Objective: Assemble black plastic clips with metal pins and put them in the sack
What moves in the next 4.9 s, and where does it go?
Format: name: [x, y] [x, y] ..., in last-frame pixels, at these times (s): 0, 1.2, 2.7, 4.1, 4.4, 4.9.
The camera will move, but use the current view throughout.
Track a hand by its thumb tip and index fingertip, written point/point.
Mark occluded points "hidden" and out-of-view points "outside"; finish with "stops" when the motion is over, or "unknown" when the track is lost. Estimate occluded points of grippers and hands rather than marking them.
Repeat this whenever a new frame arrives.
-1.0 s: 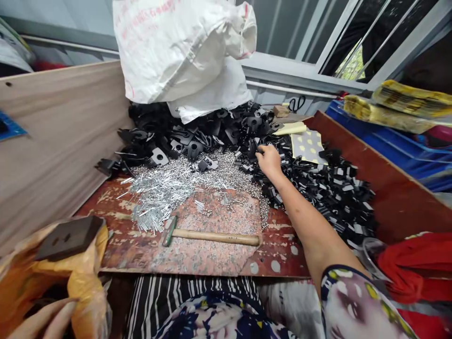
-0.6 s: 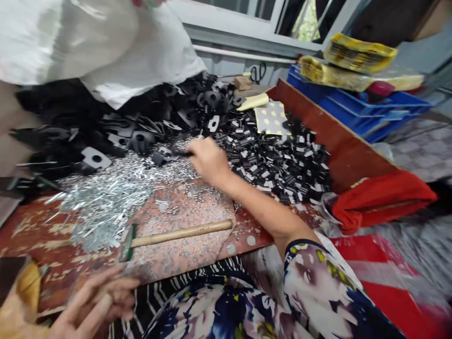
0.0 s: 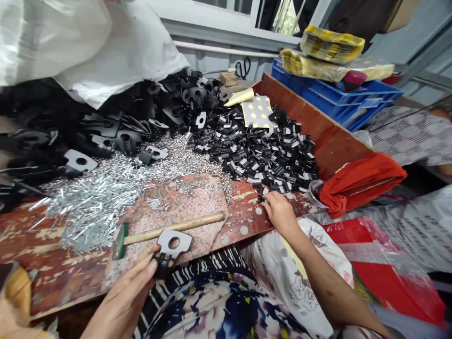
black plastic clip plate with hole: [172, 247] [175, 240] [172, 241] [122, 259] [96, 311] [93, 312]
small black clip lever: [262, 198] [172, 251] [162, 251] [115, 282] [85, 316] hidden
left hand: [154, 259]/[157, 249] [171, 252]/[177, 254] [162, 248]/[152, 270] [114, 262]/[124, 269] [87, 322]/[85, 302] [74, 292]/[96, 301]
right hand: [264, 201]/[261, 197] [193, 245]/[173, 248] [232, 191]/[235, 194] [128, 274]/[114, 288] [126, 278]/[116, 286] [168, 236]/[168, 232]

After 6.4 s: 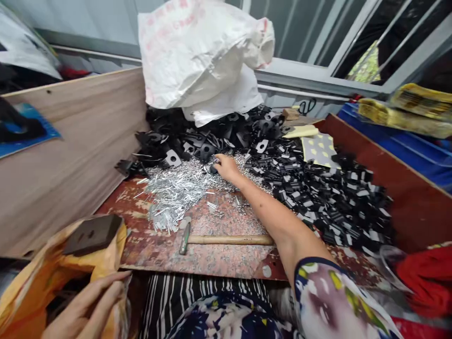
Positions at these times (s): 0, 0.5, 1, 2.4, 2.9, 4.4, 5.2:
black plastic clip plate with hole: [214, 167] [203, 241] [201, 239] [226, 242] [217, 245] [202, 234] [204, 236]
small black clip lever: hidden hidden [313, 229] [229, 255] [216, 254] [185, 248] [196, 253]
right hand: [216, 164]/[214, 156] [260, 231]/[252, 223] [313, 233]/[314, 227] [238, 259]/[225, 252] [250, 212]/[250, 217] [234, 202]/[231, 202] [202, 254]/[202, 260]

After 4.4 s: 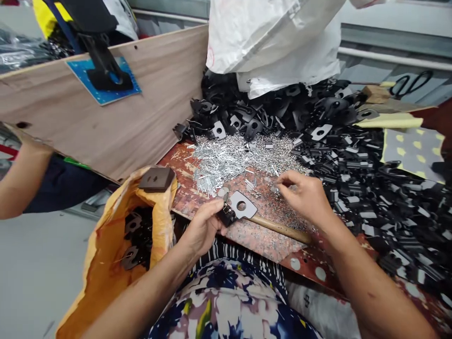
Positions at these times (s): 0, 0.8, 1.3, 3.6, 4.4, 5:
black plastic clip plate with hole: [239, 207] [244, 211] [196, 248] hidden hidden hidden
black plastic clip plate with hole: [321, 133] [321, 133] [321, 133] [310, 145] [258, 201] [283, 199]
small black clip lever: [227, 214] [237, 222] hidden hidden hidden hidden
small black clip lever: hidden hidden hidden hidden [352, 185] [286, 202]
left hand: [227, 204]/[229, 213] [238, 214]/[236, 221] [192, 232]/[197, 228] unknown
right hand: [278, 186]/[274, 186] [244, 224]/[241, 229] [253, 224]/[256, 218] [321, 148]/[306, 146] [354, 190]/[348, 185] [296, 199]/[283, 194]

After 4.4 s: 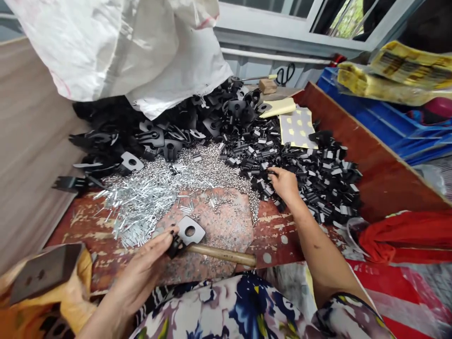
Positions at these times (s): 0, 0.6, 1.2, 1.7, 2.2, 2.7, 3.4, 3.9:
black plastic clip plate with hole: [187, 234] [203, 226] [186, 227] [193, 232] [173, 239] [146, 247] [152, 244] [152, 249]
small black clip lever: [269, 171] [204, 230] [185, 233] [190, 242] [168, 251] [142, 260] [150, 259] [150, 267]
left hand: [175, 236]/[179, 231] [205, 231]/[208, 233] [188, 238]/[186, 242] [202, 240]/[192, 258] [182, 247]/[168, 265] [141, 253]/[139, 266] [148, 244]/[158, 247] [150, 248]/[156, 254]
right hand: [271, 175]/[267, 171] [215, 221]/[201, 222] [239, 194]/[236, 195] [220, 223]/[217, 229] [196, 229]/[184, 231] [173, 203]/[174, 210] [158, 249]/[159, 256] [161, 255]/[160, 263]

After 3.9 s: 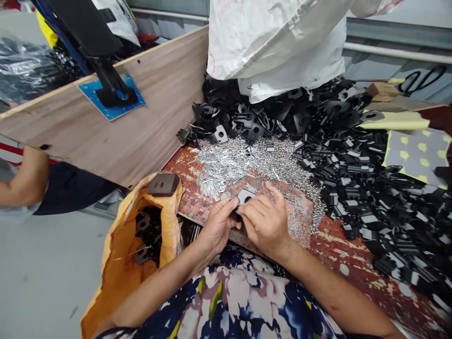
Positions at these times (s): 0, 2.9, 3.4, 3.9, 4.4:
black plastic clip plate with hole: hidden [249, 199] [237, 201] [272, 201] [265, 206]
small black clip lever: hidden hidden [352, 155] [272, 205] [262, 212]
left hand: [241, 201]/[238, 208] [243, 218]/[242, 213] [235, 209]/[230, 213] [275, 206]/[272, 211] [268, 212]/[263, 220]
right hand: [246, 210]/[242, 216] [273, 202]/[266, 199] [358, 160]/[350, 154] [280, 200]/[269, 196] [269, 218]/[259, 206]

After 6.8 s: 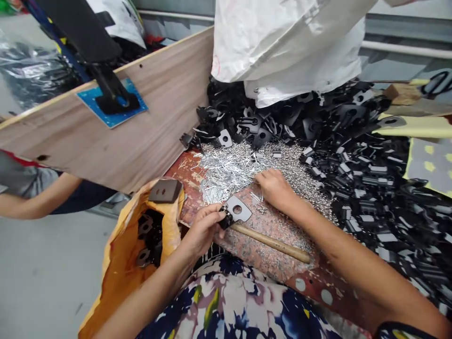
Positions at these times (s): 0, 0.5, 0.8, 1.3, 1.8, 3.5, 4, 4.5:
wooden-handled hammer: [266, 240] [266, 240] [266, 240] [261, 241] [257, 241] [249, 239] stops
black plastic clip plate with hole: [235, 211] [245, 209] [246, 210] [241, 216] [202, 256] hidden hidden hidden
black plastic clip plate with hole: hidden hidden hidden hidden hidden [334, 144] [326, 144] [318, 164]
small black clip lever: [226, 218] [237, 222] [240, 223] [236, 220] hidden hidden hidden hidden
left hand: [227, 214]/[224, 221] [240, 207]/[241, 216] [239, 208]/[240, 215] [239, 224]/[231, 218] [194, 236]/[201, 239] unknown
right hand: [263, 183]/[258, 184] [249, 218]/[243, 220] [249, 217]/[244, 222] [246, 223]/[241, 226] [258, 245]/[260, 244] [334, 154]/[328, 157] [328, 146]/[335, 139] [327, 175]/[307, 169]

